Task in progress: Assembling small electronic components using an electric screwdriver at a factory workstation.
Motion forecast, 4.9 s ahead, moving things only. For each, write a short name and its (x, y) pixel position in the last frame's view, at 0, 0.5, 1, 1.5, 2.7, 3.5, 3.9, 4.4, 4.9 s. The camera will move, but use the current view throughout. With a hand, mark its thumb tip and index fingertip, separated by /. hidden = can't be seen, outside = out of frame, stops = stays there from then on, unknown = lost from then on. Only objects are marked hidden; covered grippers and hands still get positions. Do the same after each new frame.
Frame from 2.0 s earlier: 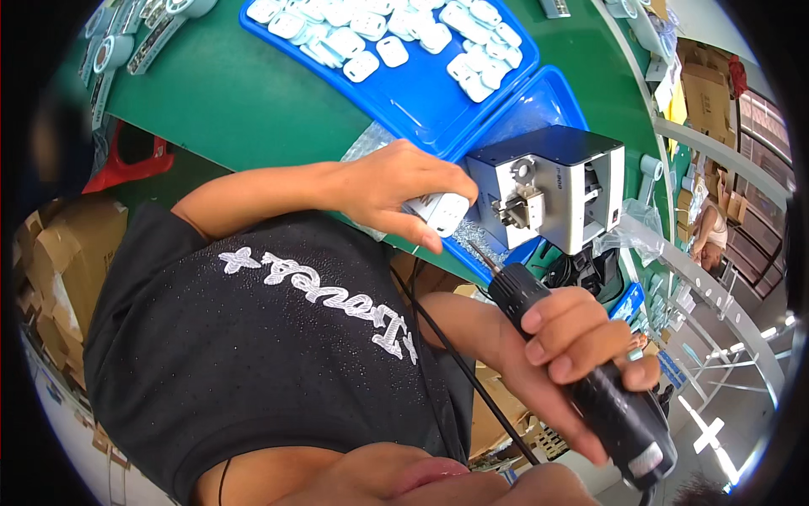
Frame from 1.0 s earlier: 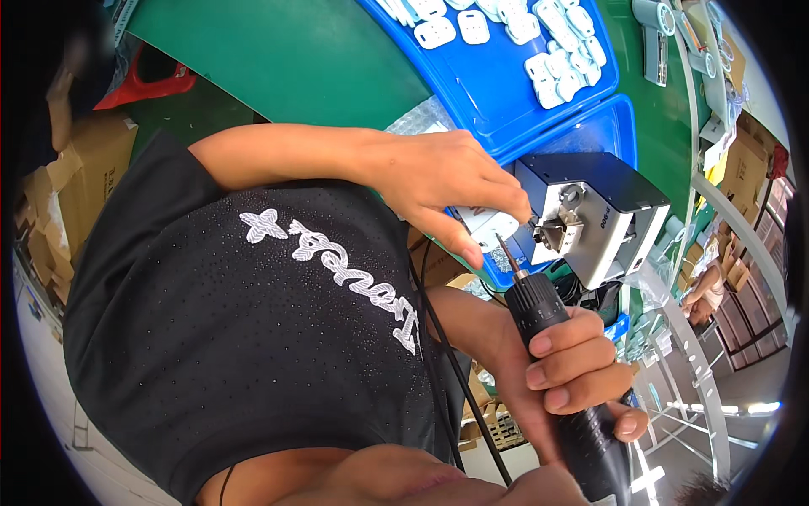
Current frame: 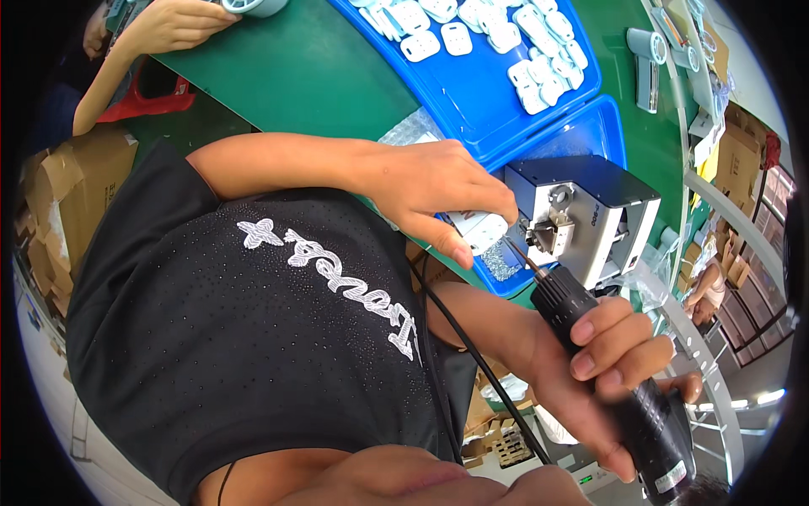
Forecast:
black corded electric screwdriver: (613, 379) (605, 363) (595, 345) (583, 323) (608, 348) (639, 351) (564, 29) (561, 31) (562, 170)
light blue handheld fan: (468, 224) (478, 224) (491, 225) (472, 232) (470, 225) (459, 122) hidden outside outside
left hand: (458, 273)/(503, 223) (472, 261)/(505, 220) (472, 262)/(512, 225) (458, 270)/(502, 228) (454, 273)/(501, 223) (492, 126)/(527, 97) outside unknown
right hand: (601, 496)/(698, 386) (654, 347)/(647, 308) (631, 350)/(625, 318) (636, 412)/(641, 368) (617, 457)/(678, 358) (642, 411)/(692, 318) (514, 37)/(578, 57) (535, 56)/(582, 56) (523, 131)/(566, 117)

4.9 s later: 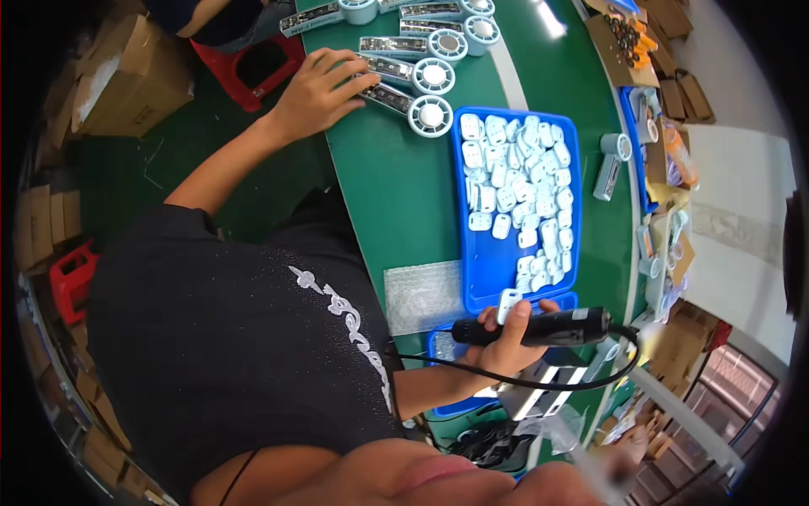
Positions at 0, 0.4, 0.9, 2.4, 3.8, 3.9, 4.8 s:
black corded electric screwdriver: (533, 329) (520, 358) (494, 359) (528, 442) hidden hidden (502, 445)
light blue handheld fan: (404, 105) (393, 196) (458, 332) (466, 348) (465, 353) (463, 348) (465, 337)
small pale blue end cap: (509, 305) (499, 334) (468, 339) (476, 356) (478, 353) (477, 352) (467, 347)
left hand: (359, 99)/(378, 77) (403, 246)/(432, 190) (461, 353)/(486, 334) (453, 379)/(484, 351) (468, 364)/(489, 356) (465, 361)/(489, 353) (450, 364)/(481, 346)
right hand: (524, 302)/(546, 299) (515, 333)/(533, 333) (471, 342)/(496, 343) (548, 497)/(571, 449) (554, 427)/(576, 383) (546, 440)/(571, 397) (505, 494)/(554, 480)

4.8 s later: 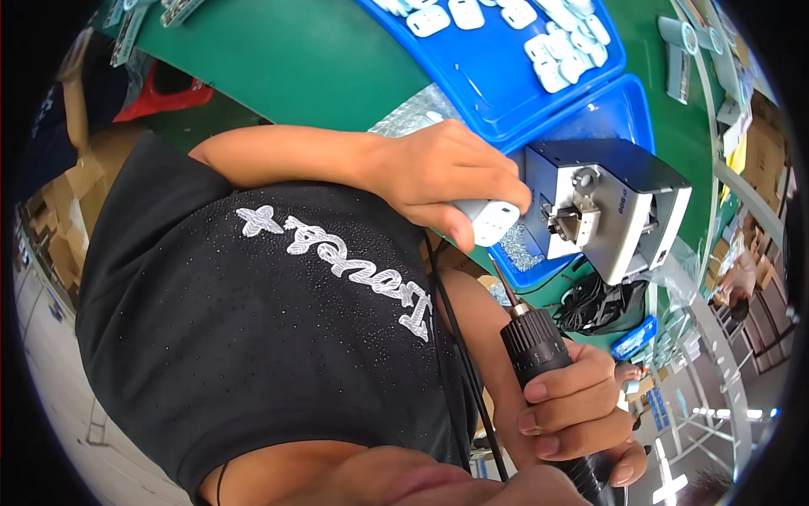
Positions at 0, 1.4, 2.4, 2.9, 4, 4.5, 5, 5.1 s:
black corded electric screwdriver: (559, 405) (507, 309) (518, 14) (511, 1) (530, 28) (536, 38) (508, 33) (491, 23)
light blue handheld fan: (473, 213) (501, 232) hidden hidden hidden hidden hidden hidden
light blue handheld fan: hidden (265, 27) (265, 27) (265, 27) (261, 94) (287, 43) (269, 57) (262, 51)
small pale blue end cap: (494, 223) (518, 232) hidden hidden hidden hidden hidden hidden
left hand: (463, 266)/(523, 210) (493, 267)/(538, 221) unknown
right hand: (545, 494)/(622, 484) (593, 410)/(633, 388) (486, 44)/(536, 16) (495, 34)/(531, 7) (497, 59)/(547, 35) (504, 65)/(545, 41) (467, 66)/(519, 31) (465, 60)/(512, 25)

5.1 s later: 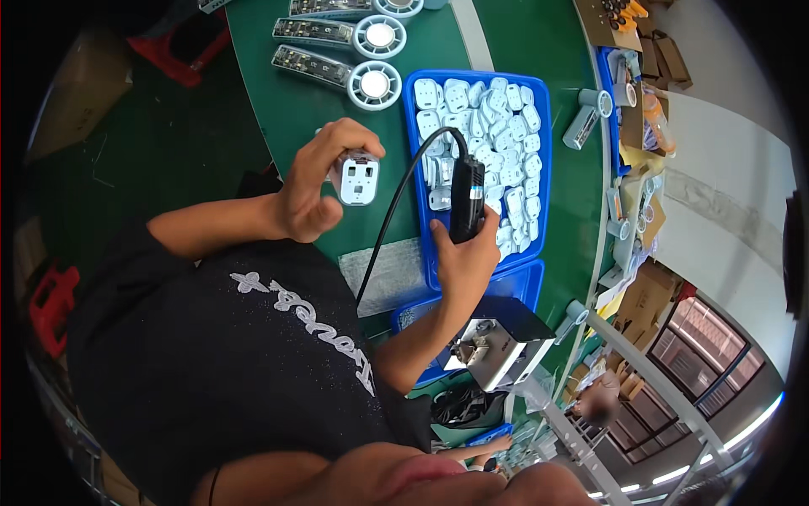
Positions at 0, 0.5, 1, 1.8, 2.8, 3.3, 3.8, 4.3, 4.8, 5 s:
black corded electric screwdriver: (466, 202) (466, 189) (473, 184) (470, 411) (470, 439) (465, 427) (502, 417) (504, 417) (498, 425) (502, 409)
light blue handheld fan: (355, 175) (364, 176) (374, 164) (429, 324) (408, 331) (409, 338) (407, 332) stops
small pale blue end cap: hidden hidden hidden (443, 339) (421, 341) stops
left hand: (344, 203)/(375, 149) (362, 194)/(378, 155) (380, 182)/(397, 147) (433, 352)/(450, 326) (397, 361)/(430, 331) stops
right hand: (438, 221)/(478, 208) (436, 209)/(482, 200) (453, 203)/(493, 194) (453, 424)/(496, 397) (474, 499)/(522, 465) (459, 495)/(504, 452) (501, 463)/(537, 413) (508, 455)/(533, 408) (493, 472)/(527, 420) (499, 464)/(532, 410)

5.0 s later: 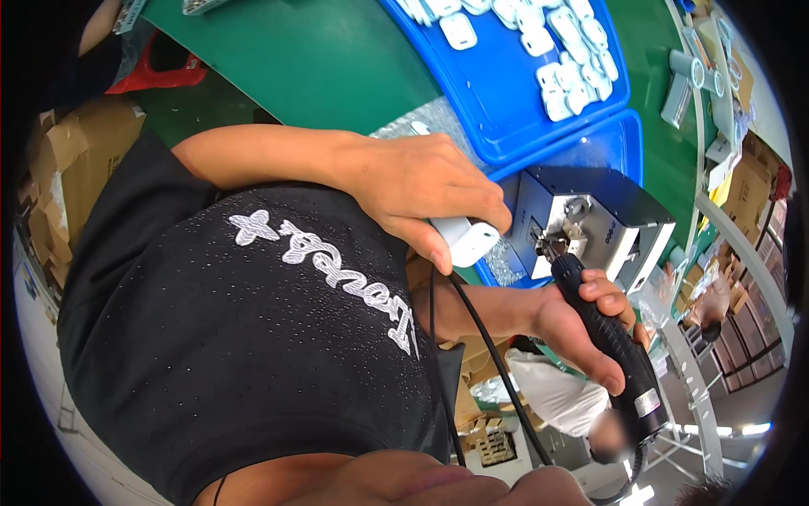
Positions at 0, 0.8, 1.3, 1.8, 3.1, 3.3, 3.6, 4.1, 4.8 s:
black corded electric screwdriver: (609, 344) (593, 376) (527, 401) hidden (613, 338) (566, 413) (526, 424) (519, 398) (551, 364)
light blue handheld fan: (453, 230) (452, 234) (441, 226) (439, 267) (459, 238) (455, 240) (452, 235) (452, 234) (602, 10)
small pale blue end cap: (474, 244) (473, 246) (477, 242) (491, 245) (467, 237) (466, 243) (475, 241) (478, 246) hidden
left hand: (438, 282)/(492, 226) (434, 284)/(489, 232) (436, 278)/(495, 226) (459, 274)/(509, 233) (431, 270)/(489, 220) (430, 273)/(489, 226) (434, 277)/(492, 224) (437, 283)/(495, 231) (572, 35)/(609, 3)
right hand: (594, 435)/(650, 346) (591, 450)/(647, 369) (565, 505)/(595, 486) (558, 436)/(591, 414) (611, 405)/(647, 325) (554, 489)/(628, 418) outside/(587, 483) (489, 497)/(572, 463) (536, 440)/(602, 356)

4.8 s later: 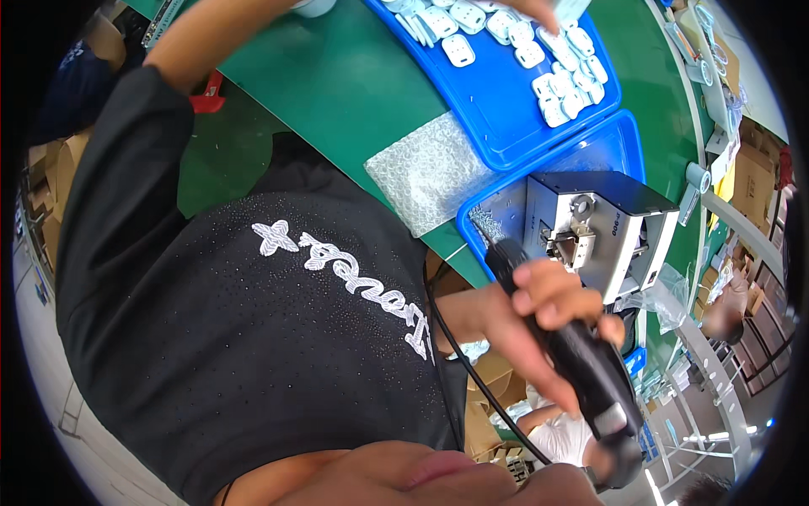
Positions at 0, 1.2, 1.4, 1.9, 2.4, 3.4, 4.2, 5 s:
black corded electric screwdriver: (566, 348) (629, 143) (461, 31) (490, 32) (482, 77) (477, 109) (472, 134) (625, 333)
light blue handheld fan: (566, 10) outside stops
light blue handheld fan: (268, 0) (268, 0) (268, 0) (285, 7) (331, 87) (400, 148) (395, 186) (451, 227)
small pale blue end cap: hidden hidden hidden hidden (411, 122) hidden hidden (473, 242)
right hand: (557, 432)/(617, 333) (583, 123)/(615, 119) (468, 65)/(499, 33) (483, 59)/(511, 31) (407, 89)/(466, 42) (408, 120)/(471, 94) (406, 139)/(483, 112) (641, 394)/(664, 311)

